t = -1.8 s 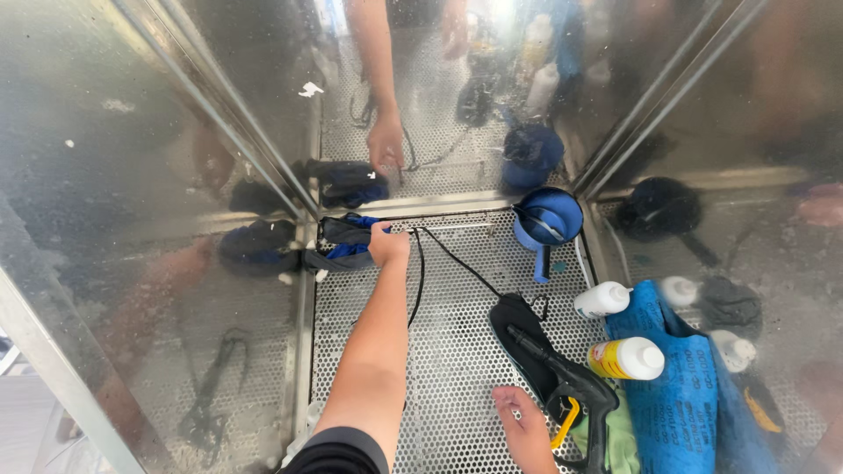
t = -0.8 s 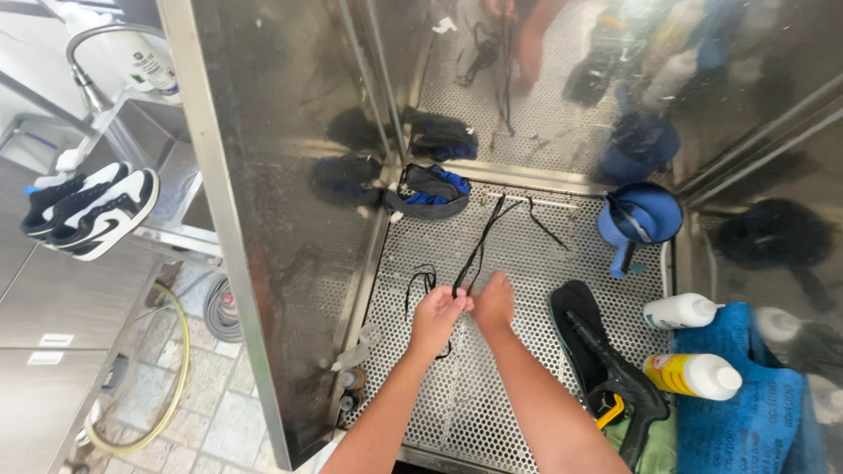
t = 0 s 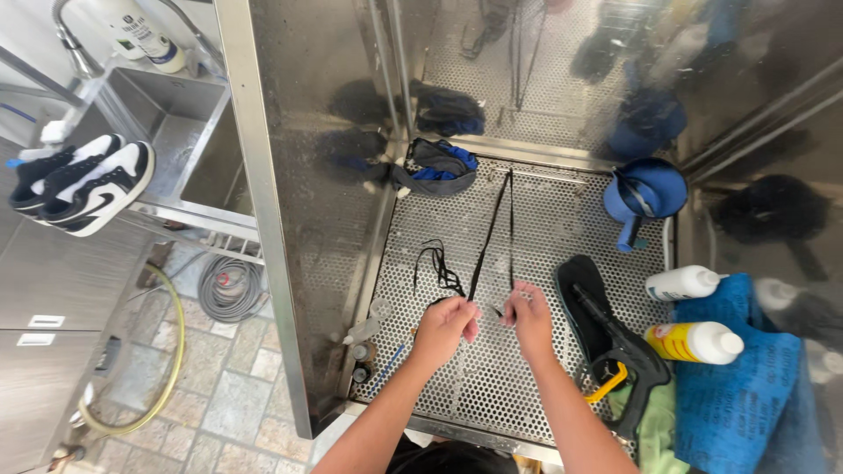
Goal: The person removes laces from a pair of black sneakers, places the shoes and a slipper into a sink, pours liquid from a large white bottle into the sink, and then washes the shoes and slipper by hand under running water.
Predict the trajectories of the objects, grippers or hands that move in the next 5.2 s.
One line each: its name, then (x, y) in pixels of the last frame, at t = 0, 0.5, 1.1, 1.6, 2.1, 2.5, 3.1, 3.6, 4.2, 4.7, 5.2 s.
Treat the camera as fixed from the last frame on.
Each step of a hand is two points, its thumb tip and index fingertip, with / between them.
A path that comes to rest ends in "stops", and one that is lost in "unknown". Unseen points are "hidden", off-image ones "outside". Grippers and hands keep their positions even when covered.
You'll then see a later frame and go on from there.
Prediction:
black shoelace: (501, 211) (498, 266) (473, 301) (482, 299) (472, 315) (470, 325) (472, 337) (482, 361) (467, 358) (467, 353) (467, 337)
black spray gun with yellow trigger: (632, 355) (632, 355) (632, 355) (632, 355) (632, 355) (632, 355) (632, 355) (632, 355) (632, 355) (631, 407) outside
left hand: (472, 307)/(478, 318) (472, 373)/(479, 385) (454, 395)/(474, 411) (478, 385)/(499, 395) outside outside outside outside outside outside outside
right hand: (515, 294)/(514, 288) (494, 395)/(488, 395) (453, 451)/(456, 450) (457, 446)/(458, 447) (460, 445)/(460, 447) (455, 453)/(456, 458) (474, 472)/outside outside (600, 409)/(644, 410) (598, 453)/(621, 439) outside

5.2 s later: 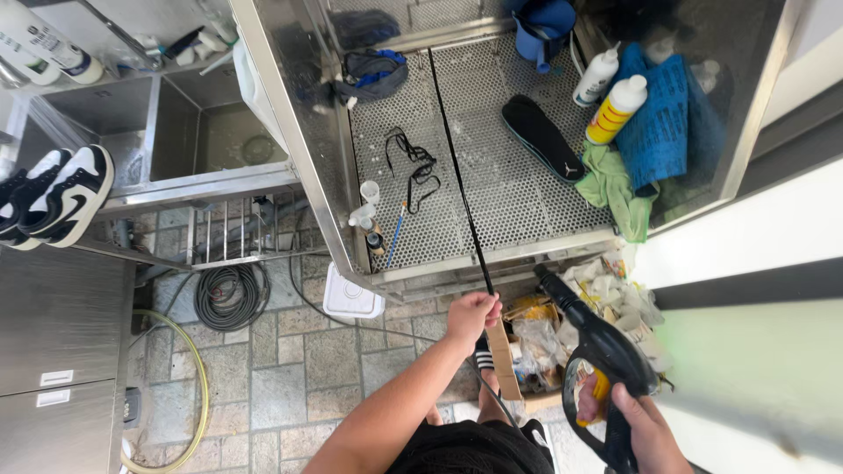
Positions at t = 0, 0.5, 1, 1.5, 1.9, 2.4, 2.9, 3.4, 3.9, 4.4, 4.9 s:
black shoelace: (458, 178) (460, 167) (461, 178) (464, 188) (471, 191) (474, 186) (464, 179) (435, 151) (424, 140) (450, 135) (423, 102)
black spray gun with yellow trigger: (606, 353) (578, 395) (564, 350) (553, 260) (534, 187) (520, 112) (534, 103) (594, 160) (604, 176) (613, 169) (613, 169)
left hand: (494, 297)/(498, 301) (497, 290)/(500, 296) (505, 321)/(505, 327) (510, 330)/(507, 334) (513, 332)/(509, 333) (512, 334)/(507, 337) (493, 323)/(490, 327) (419, 230)/(413, 222) (437, 215)/(430, 213) (491, 261)/(495, 252) (460, 165)/(458, 159)
right hand: (618, 385)/(590, 384) (582, 422)/(566, 430) (562, 369)/(555, 388) (547, 278)/(548, 296) (527, 204)/(532, 223) (508, 125)/(516, 148) (532, 129)/(527, 131) (589, 186)/(585, 183) (604, 201)/(631, 198) (483, 190)/(479, 188) (490, 202)/(483, 212)

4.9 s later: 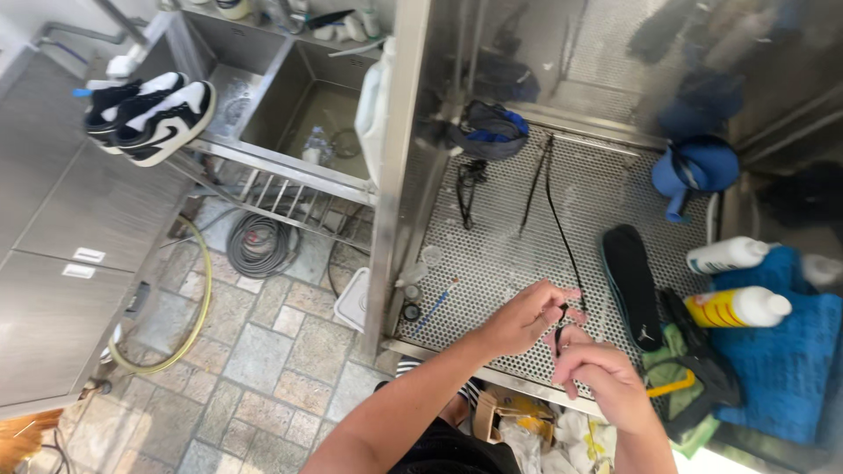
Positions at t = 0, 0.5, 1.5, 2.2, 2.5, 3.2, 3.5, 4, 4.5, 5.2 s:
black shoelace: (560, 230) (614, 292) (465, 317) stops
black shoelace: (469, 186) (469, 186) (487, 187) (521, 226) (624, 253) (640, 228) (608, 232) (612, 228) (640, 221) (599, 242)
left hand: (563, 312)/(565, 303) (555, 374)/(538, 366) (487, 233)/(478, 225) (572, 301)/(577, 293) (604, 145)/(620, 145) (584, 133)/(585, 134) (572, 146)/(575, 144) (594, 139)/(585, 139) (611, 190)/(617, 188) (544, 374)/(559, 394)
right hand: (576, 371)/(563, 378) (673, 332)/(667, 319) (510, 341)/(507, 335) (538, 309)/(538, 301) (606, 351)/(608, 364) (630, 320)/(653, 290) (624, 305)/(641, 276) (612, 309)/(620, 286) (606, 315)/(598, 318) (601, 292)/(593, 284)

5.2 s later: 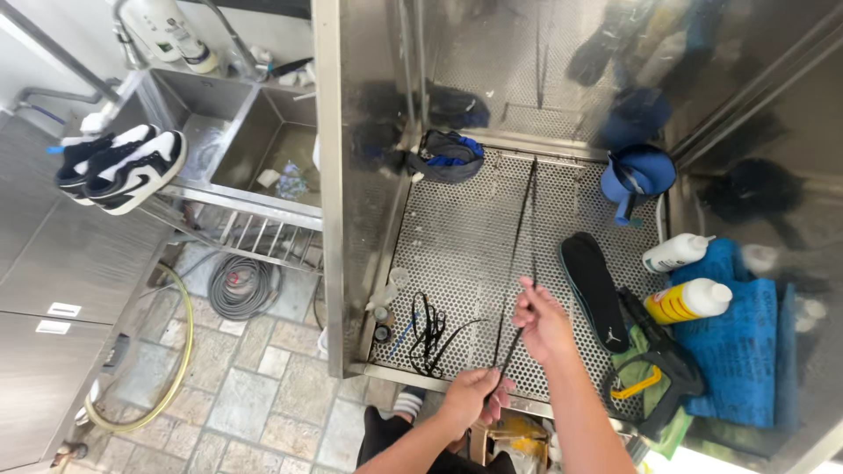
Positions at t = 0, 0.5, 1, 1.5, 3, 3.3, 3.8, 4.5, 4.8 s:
black shoelace: (518, 244) (489, 278) (478, 292) (482, 291) (476, 297) (470, 291) (474, 285) (474, 296) (464, 304)
black spray gun with yellow trigger: (669, 362) (669, 362) (669, 362) (669, 362) (661, 367) outside outside outside outside
left hand: (494, 372)/(511, 388) (460, 412)/(467, 436) (444, 421)/(441, 443) (447, 417)/(461, 441) (434, 444)/(435, 450) (429, 434)/(430, 438) (454, 413)/(457, 417) (450, 448)/(450, 453) (435, 473)/outside
right hand: (531, 288)/(525, 283) (478, 357)/(468, 358) (480, 381)/(474, 375) (462, 406)/(451, 401) (624, 420)/(674, 434) outside outside outside outside

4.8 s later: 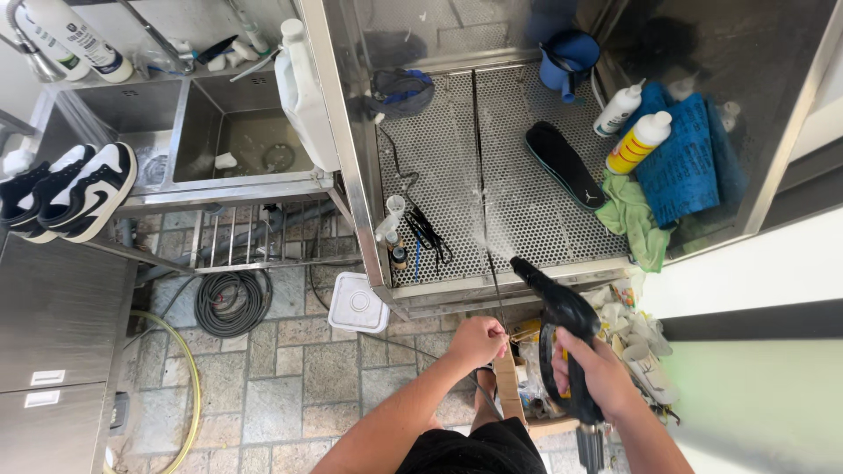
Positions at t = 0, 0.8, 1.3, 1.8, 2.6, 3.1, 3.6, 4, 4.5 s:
black shoelace: (482, 191) (508, 173) (505, 167) (487, 177) (492, 173) (507, 164) (475, 151) (477, 151) (479, 169)
black spray gun with yellow trigger: (566, 311) (551, 245) (552, 249) (598, 294) (559, 159) (573, 81) (618, 140) (622, 151) (609, 146)
left hand: (504, 338)/(503, 343) (544, 316)/(543, 319) (525, 250)/(531, 255) (498, 276)/(500, 282) (510, 283)/(508, 292) (521, 278)/(518, 287) (469, 244)/(458, 240) (484, 248)/(478, 252) (499, 346)/(496, 339)
right hand: (563, 332)/(557, 350) (537, 281)/(538, 273) (535, 286)/(537, 278) (586, 316)/(594, 341) (542, 177)/(553, 196) (558, 106)/(556, 114) (607, 159)/(610, 169) (620, 183)/(653, 168) (491, 202)/(478, 203)

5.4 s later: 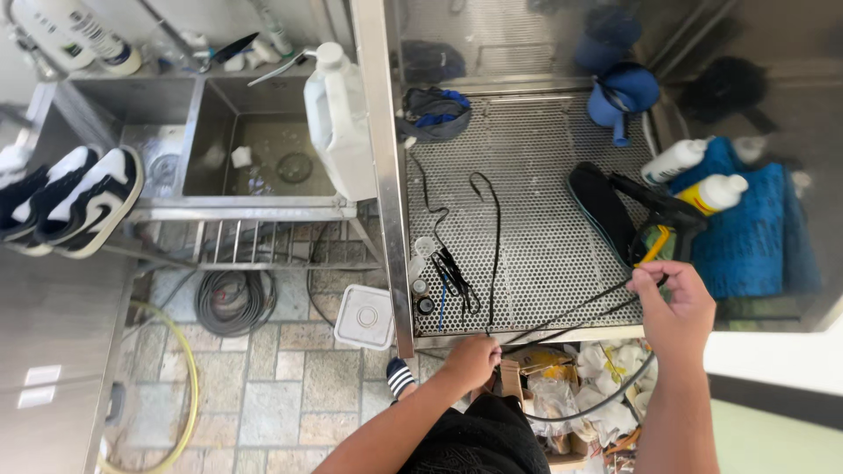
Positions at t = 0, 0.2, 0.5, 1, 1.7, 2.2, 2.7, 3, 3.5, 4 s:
black shoelace: (448, 271) (448, 271) (448, 271) (510, 281) (493, 253) (524, 267) (438, 325) (378, 349) hidden hidden
black shoelace: (514, 336) (510, 283) (508, 266) (548, 270) (548, 265) (535, 269) (439, 340) (373, 369) hidden hidden
pair of black insoles: (601, 211) (601, 211) (601, 211) (586, 199) (667, 167) (574, 264) (462, 306) (341, 354) (206, 308) (83, 244)
left hand: (499, 357)/(493, 355) (483, 306)/(471, 301) (470, 285)/(446, 271) (537, 287)/(538, 279) (529, 279)/(515, 253) (541, 274)/(541, 261) (444, 338)/(437, 302) (256, 401)/(249, 382) outside outside
right hand: (638, 276)/(644, 269) (600, 257)/(609, 243) (584, 237)/(603, 218) (575, 222)/(605, 198) (643, 188)/(650, 173) (573, 276)/(554, 263) (481, 300)/(461, 283) (380, 326)/(368, 315) (251, 279)/(253, 253) (143, 227)/(147, 206)

